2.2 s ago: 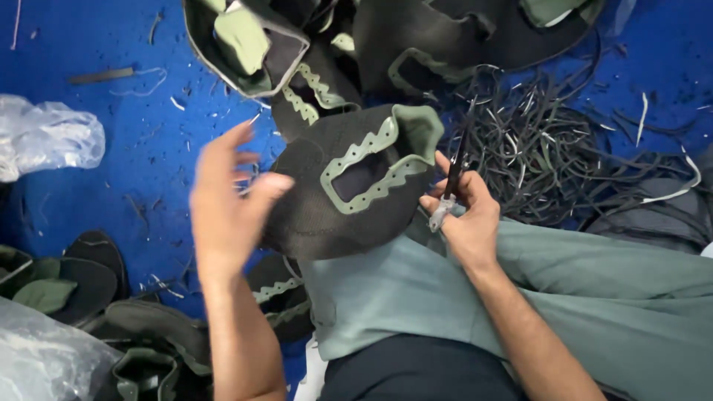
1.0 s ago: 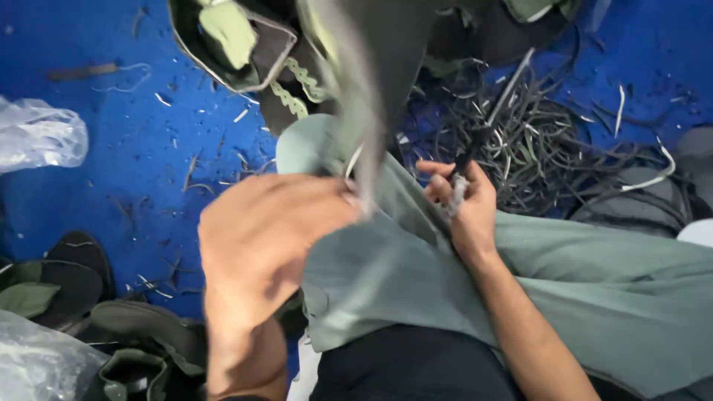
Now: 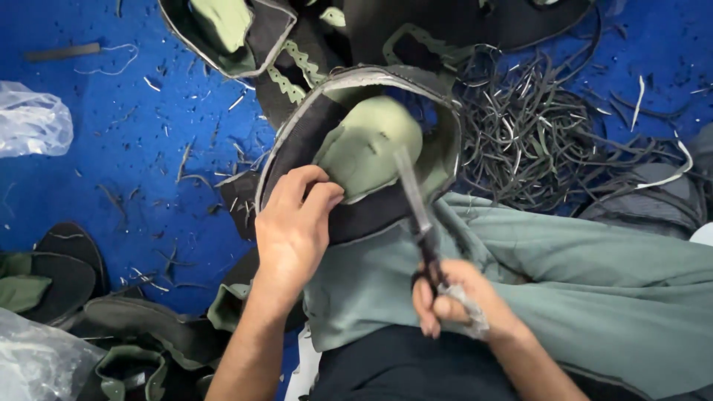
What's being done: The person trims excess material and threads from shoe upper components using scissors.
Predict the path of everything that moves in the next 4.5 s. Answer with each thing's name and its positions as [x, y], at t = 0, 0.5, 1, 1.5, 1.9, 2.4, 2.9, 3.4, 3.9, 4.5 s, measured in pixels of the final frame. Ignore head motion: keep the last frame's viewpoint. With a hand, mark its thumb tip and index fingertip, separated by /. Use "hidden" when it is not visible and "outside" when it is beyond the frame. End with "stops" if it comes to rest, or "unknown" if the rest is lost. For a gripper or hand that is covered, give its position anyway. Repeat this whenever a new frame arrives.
black-handled scissors: [423, 232] [385, 250] [384, 251] [392, 245] [374, 234] [370, 236] [369, 237] [428, 236] [450, 205] [516, 182]
black and green shoe upper: [359, 156] [360, 154] [361, 155] [366, 158] [364, 155] [364, 165] [364, 165] [298, 141] [336, 173] [352, 150]
left hand: [337, 198]/[336, 189] [331, 189]/[326, 186] [314, 184]/[311, 183] [318, 189]/[325, 163] [316, 175]/[314, 174] [131, 171]/[89, 146] [300, 105]/[285, 75] [232, 143]/[215, 116] [273, 158]/[263, 127] [291, 171]/[277, 146]
right hand: [436, 306]/[432, 300] [448, 298]/[425, 311] [441, 300]/[424, 313] [459, 290]/[426, 308] [432, 274]/[411, 296] [417, 283]/[404, 294] [398, 286]/[397, 293] [439, 310]/[419, 286] [421, 266]/[455, 235] [464, 225]/[471, 226]

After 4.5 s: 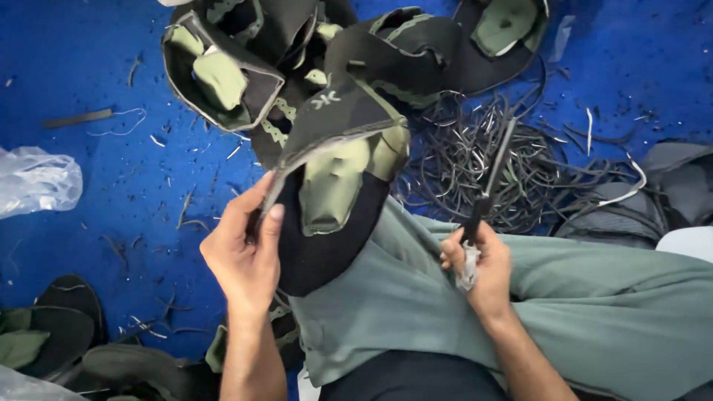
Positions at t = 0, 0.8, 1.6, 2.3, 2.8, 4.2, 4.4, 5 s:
black-handled scissors: [482, 203] [464, 229] [441, 197] [489, 205] [456, 220] [476, 215] [438, 248] [378, 273]
black and green shoe upper: [332, 184] [374, 185] [344, 184] [474, 142] hidden hidden hidden hidden
black and green shoe upper: [379, 65] [379, 65] [379, 65] hidden hidden [313, 217] [315, 215] [306, 218]
left hand: [277, 205]/[263, 183] [336, 205]/[350, 178] [329, 209]/[303, 177] [512, 116]/[509, 76] unknown
right hand: [441, 245]/[448, 247] [434, 274]/[463, 259] [404, 240]/[416, 225] [457, 205]/[438, 213] [456, 209]/[441, 215] [440, 255]/[437, 247] [423, 314]/[420, 284] [386, 336]/[401, 334]

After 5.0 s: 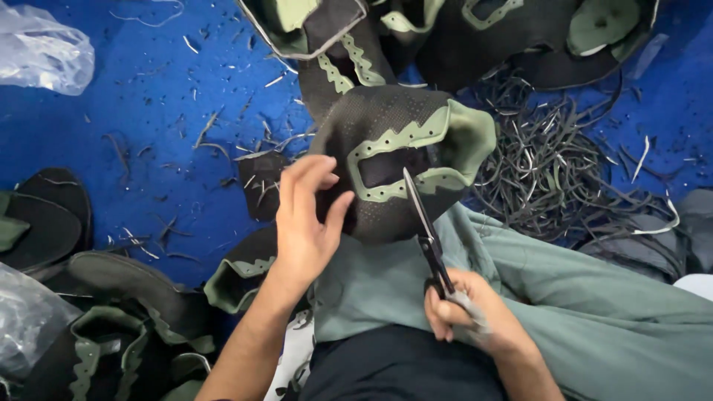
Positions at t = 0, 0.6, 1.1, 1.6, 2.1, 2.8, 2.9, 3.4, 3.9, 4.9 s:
black-handled scissors: [429, 243] [389, 227] [475, 213] [494, 256] [406, 244] [392, 235] [393, 239] [381, 218] [373, 213] [418, 271]
black and green shoe upper: [396, 165] [398, 164] [401, 170] [366, 132] [375, 131] [382, 138] stops
left hand: [351, 194]/[334, 165] [337, 170]/[330, 170] [340, 157]/[315, 126] [363, 227]/[365, 206] [351, 190]/[341, 173] [328, 164]/[317, 123] [330, 158]/[331, 136] [325, 152]/[321, 154] [242, 130]/[225, 123] [318, 186]/[298, 143]
right hand: [429, 306]/[437, 308] [430, 273]/[415, 293] [469, 273]/[445, 273] [463, 319]/[452, 296] [435, 309]/[419, 312] [432, 288]/[420, 300] [434, 288]/[421, 303] [424, 256]/[407, 280] [401, 260]/[397, 273] [424, 329]/[442, 331]

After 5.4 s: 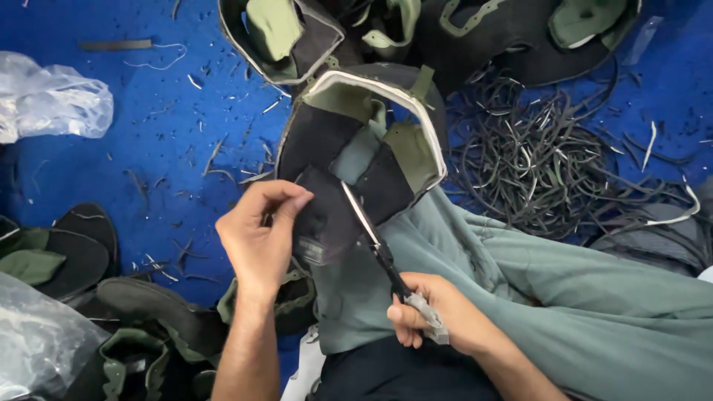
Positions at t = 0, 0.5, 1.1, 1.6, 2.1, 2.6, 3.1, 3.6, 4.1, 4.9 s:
black-handled scissors: [381, 252] [387, 242] [388, 239] [477, 232] [504, 211] [544, 206] [618, 215] [589, 211] [608, 204] [575, 201]
black and green shoe upper: [359, 158] [360, 151] [359, 151] [368, 148] [395, 187] [471, 111] [519, 191] [479, 209] [489, 205] [474, 215]
left hand: [301, 192]/[297, 190] [312, 141]/[308, 128] [245, 153]/[260, 121] [292, 240]/[321, 204] [364, 213]/[326, 139] [454, 218]/[460, 193] [485, 180]/[473, 123] [469, 141]/[476, 118] [484, 195]/[488, 122] [453, 121]/[478, 116]
right hand: [390, 310]/[400, 315] [389, 296]/[400, 303] [387, 291]/[399, 298] [441, 287]/[436, 268] [471, 252]/[466, 257] [489, 239]/[485, 239] [543, 238]/[556, 228] [533, 237]/[531, 240] [535, 221]/[546, 225] [534, 224]/[538, 231]

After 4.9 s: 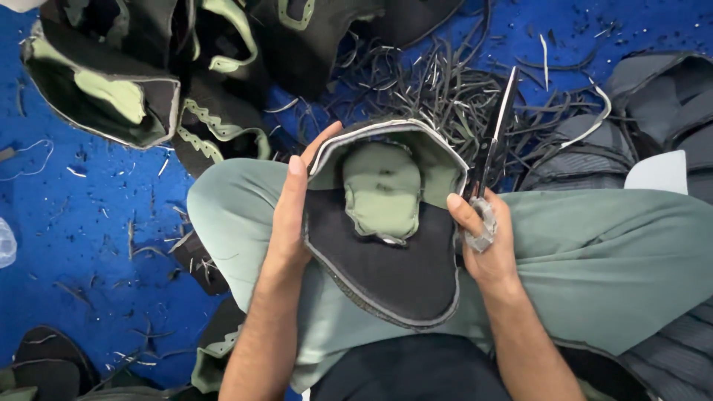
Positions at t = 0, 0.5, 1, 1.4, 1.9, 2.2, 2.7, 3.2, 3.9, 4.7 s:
black-handled scissors: [486, 162] [556, 159] [560, 165] [496, 168] [467, 162] [450, 191] [450, 201] [443, 187] [357, 185] [369, 141]
black and green shoe upper: [384, 217] [406, 175] [423, 172] [372, 146] hidden hidden hidden hidden hidden hidden
black and green shoe upper: [303, 39] [303, 39] [303, 39] [303, 39] [303, 39] [303, 39] outside [297, 40] [242, 34] [262, 16]
left hand: [295, 154]/[341, 123] [347, 180]/[339, 129] [361, 213]/[385, 210] [324, 153]/[328, 116] outside outside [268, 9]/outside [191, 17]/outside [177, 59]/[168, 21] [212, 99]/[186, 59]
right hand: [453, 200]/[462, 202] [483, 188]/[491, 188] [519, 200]/[498, 178] [453, 198]/[449, 187] [431, 185]/[426, 185] [443, 199]/[435, 207] [434, 205]/[425, 212] [416, 223]/[402, 220] [437, 208]/[338, 243] [425, 182]/[369, 204]

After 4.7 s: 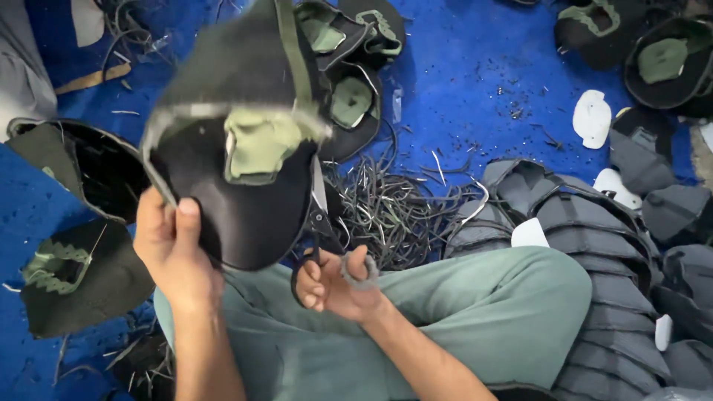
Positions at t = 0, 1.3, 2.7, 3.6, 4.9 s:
black-handled scissors: [317, 223] [283, 225] [294, 227] [301, 227] [288, 222]
black and green shoe upper: [236, 145] [141, 193] [159, 198] [147, 200] [174, 194]
left hand: [197, 201]/[179, 175] [111, 246]/[127, 222] [126, 249]/[150, 224] [130, 257]/[145, 235] [148, 246]/[158, 222]
right hand: [365, 246]/[325, 274] [314, 252]/[318, 238] [299, 252]/[320, 242] [323, 255]/[331, 245] [313, 254]/[302, 272]

